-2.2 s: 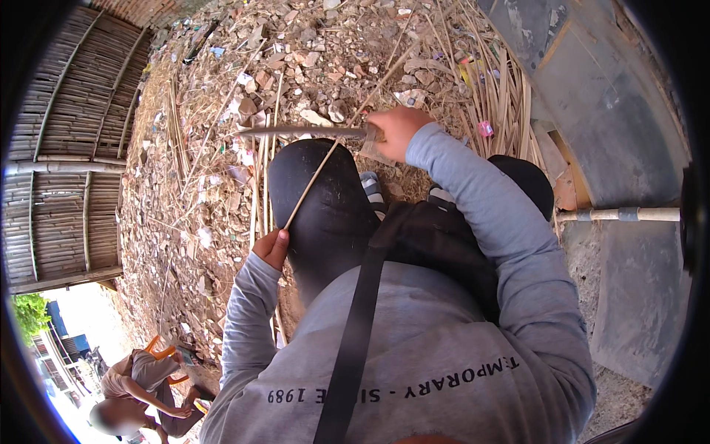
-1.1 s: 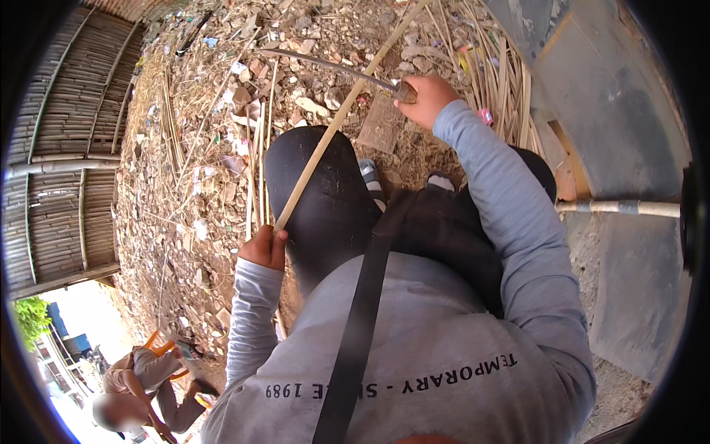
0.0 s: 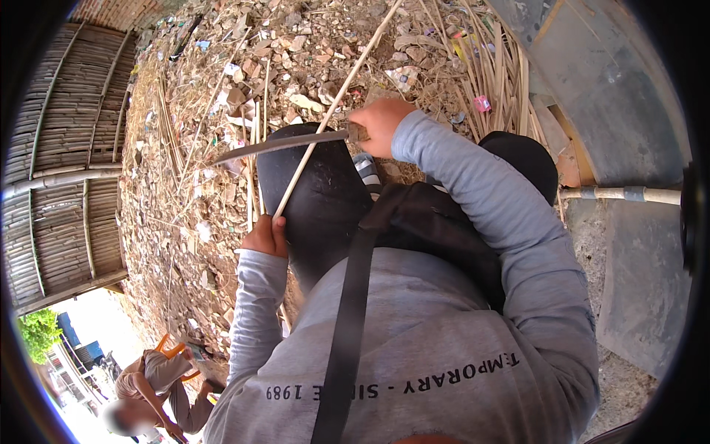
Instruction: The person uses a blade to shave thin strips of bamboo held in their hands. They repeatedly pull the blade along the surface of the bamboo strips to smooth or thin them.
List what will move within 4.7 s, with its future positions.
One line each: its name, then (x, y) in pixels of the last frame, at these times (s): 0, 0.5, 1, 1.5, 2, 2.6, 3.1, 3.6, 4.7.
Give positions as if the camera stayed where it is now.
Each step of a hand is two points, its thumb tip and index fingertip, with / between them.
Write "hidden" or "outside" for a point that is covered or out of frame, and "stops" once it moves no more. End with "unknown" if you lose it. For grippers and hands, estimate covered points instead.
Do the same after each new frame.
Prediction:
long curved knife: (294, 141) (300, 127) (307, 94) (299, 137) (307, 95) (310, 103) (337, 84) (318, 99) (325, 105)
thin bamboo strip: (333, 108) (338, 103) (331, 102) (333, 108) (334, 103) (329, 112) (334, 114) (336, 112) (347, 110)
left hand: (281, 215)/(272, 229) (283, 214)/(276, 228) (284, 217)/(280, 237) (286, 217)/(280, 235) (286, 217)/(280, 234) (275, 234)/(272, 252) (273, 240)/(270, 256) (268, 240)/(268, 253) (282, 240)/(269, 242)
right hand: (365, 139)/(362, 125) (363, 130)/(361, 116) (367, 119)/(372, 106) (365, 127)/(365, 114) (374, 109)/(377, 97) (380, 110)/(380, 98) (385, 103)/(386, 91) (387, 102)/(388, 92) (388, 116)/(387, 100)

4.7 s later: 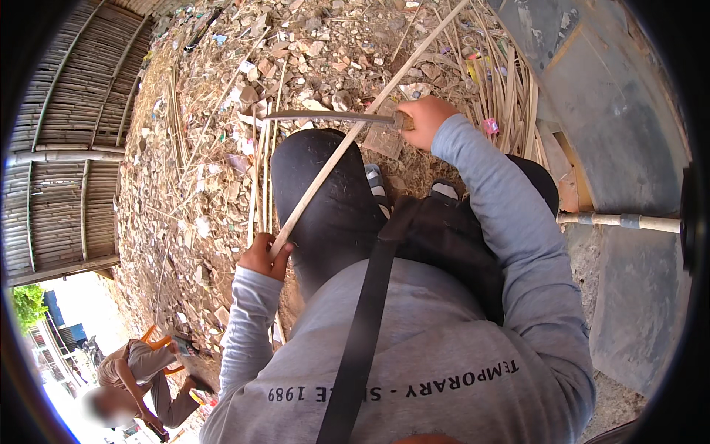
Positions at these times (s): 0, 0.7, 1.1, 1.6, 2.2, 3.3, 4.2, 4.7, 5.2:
long curved knife: (341, 115) (327, 133) (333, 112) (317, 119) (342, 96) (364, 67) (326, 109) (306, 127) (308, 115)
thin bamboo strip: (362, 122) (356, 123) (351, 119) (336, 116) (352, 106) (351, 128) (338, 115) (361, 127) (366, 121)
left hand: (287, 245)/(273, 245) (295, 240)/(281, 249) (292, 233)/(283, 245) (290, 232)/(282, 244) (289, 228)/(281, 240) (268, 263)/(253, 258) (287, 255)/(276, 261) (295, 238)/(284, 246) (277, 260)/(267, 258)
right hand: (401, 132)/(401, 117) (391, 139)/(388, 125) (395, 133)/(390, 118) (390, 130)/(387, 117) (402, 118)/(402, 104) (417, 102)/(421, 84) (388, 129)/(398, 113) (368, 151)/(365, 131) (371, 143)/(368, 123)

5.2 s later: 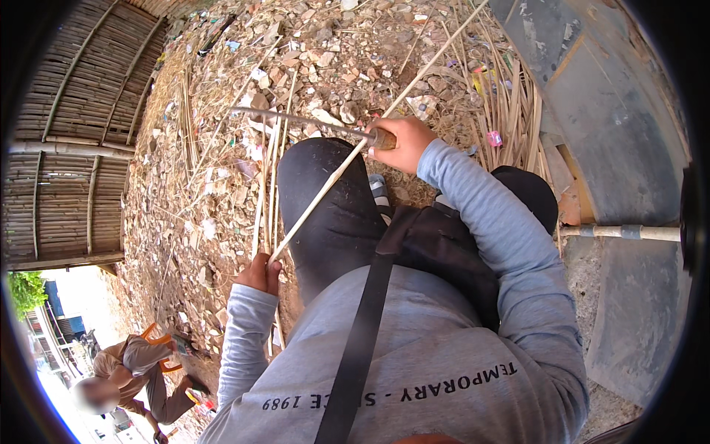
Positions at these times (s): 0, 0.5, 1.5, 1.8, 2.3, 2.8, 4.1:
long curved knife: (316, 123) (327, 141) (330, 126) (345, 112) (338, 114) (349, 109) (361, 97)
thin bamboo strip: (372, 131) (360, 118) (364, 123) (368, 123) (364, 120) (376, 121) (383, 114)
left hand: (280, 262)/(271, 260) (291, 242)/(285, 251) (288, 239)/(281, 251) (288, 237)/(280, 247) stops
right hand: (375, 152)/(373, 133) (395, 151)/(392, 134) (397, 146)/(394, 131) (406, 137)/(401, 119) (400, 141)/(396, 121) (410, 135)/(405, 120) (416, 124)/(414, 112)

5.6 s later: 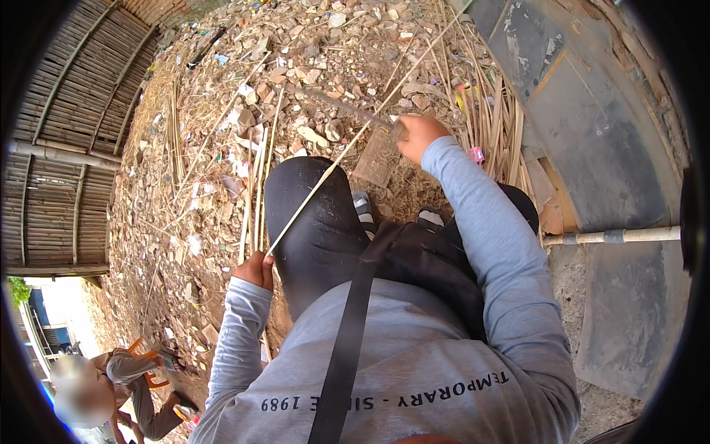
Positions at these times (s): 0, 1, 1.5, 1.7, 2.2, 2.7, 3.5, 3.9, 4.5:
long curved knife: (349, 108) (307, 167) (302, 170) (300, 174) (294, 178) (311, 136) (338, 110) (403, 80) (445, 39)
thin bamboo strip: (364, 127) (355, 140) (347, 136) (341, 142) (349, 137) (340, 142) (349, 135) (352, 128) (256, 180)
left hand: (271, 256)/(262, 265) (274, 257)/(266, 268) (275, 256)/(268, 268) (276, 254)/(270, 266) (274, 257)/(267, 268) (275, 254)/(268, 265) (271, 251)/(263, 260) (261, 258)/(268, 274) (234, 286)/(226, 283)
right hand: (402, 139)/(403, 126) (375, 176)/(372, 162) (363, 180)/(366, 167) (367, 181)/(363, 168) (359, 179)/(363, 162) (372, 162)/(369, 147) (393, 144)/(392, 130) (419, 114)/(426, 107) (431, 87)/(440, 88)

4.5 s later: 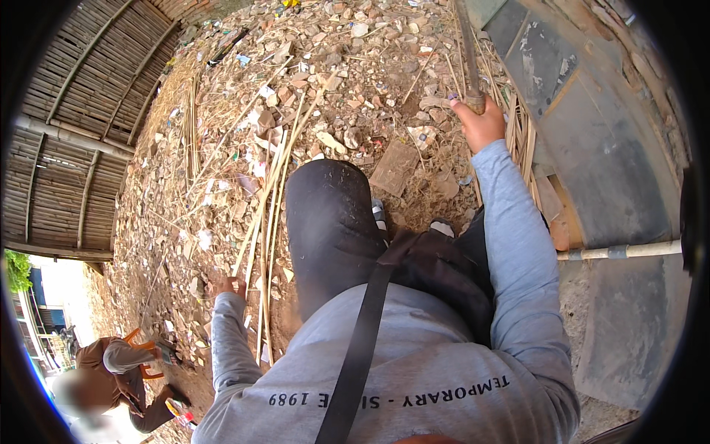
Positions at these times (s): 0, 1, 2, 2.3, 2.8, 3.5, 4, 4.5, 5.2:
long curved knife: (469, 55) hidden hidden (529, 273) (555, 286) (535, 260) (493, 64) (364, 133) (386, 107)
wide bamboo strip: hidden hidden hidden hidden (546, 213) (432, 188) (376, 163) (358, 181) (355, 180)
left hand: (243, 283)/(234, 279) (290, 132)/(289, 135) (293, 140)/(292, 144) (281, 114)/(282, 118) (374, 17)/(369, 14) (375, 167)/(382, 141) (292, 239)/(274, 241) (298, 257)/(286, 266) (301, 251)/(287, 264)
right hand: (454, 101)/(462, 102) (495, 283)/(501, 285) (500, 293)/(506, 292) (520, 313)/(526, 306) (556, 341)/(561, 327) (581, 307)/(580, 281) (540, 138)/(547, 113) (418, 156)/(421, 142) (428, 153)/(426, 134)

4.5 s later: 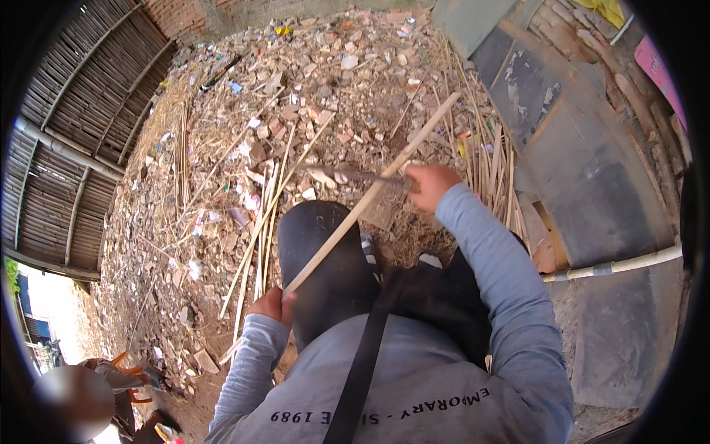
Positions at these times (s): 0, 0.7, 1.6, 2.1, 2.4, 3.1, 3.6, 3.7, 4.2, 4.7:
long curved knife: (355, 173) (376, 148) (368, 161) (354, 183) (372, 162) (400, 142) (374, 163) (350, 189) (336, 202) (331, 188)
right hand: (407, 195)/(410, 182) (416, 192)/(414, 172) (417, 189)/(418, 175) (416, 194)/(417, 180) (421, 192)/(418, 173) (432, 181)/(434, 166) (416, 194)/(416, 178) (409, 203)/(409, 190) (397, 217)/(396, 202) (385, 212)/(387, 197)

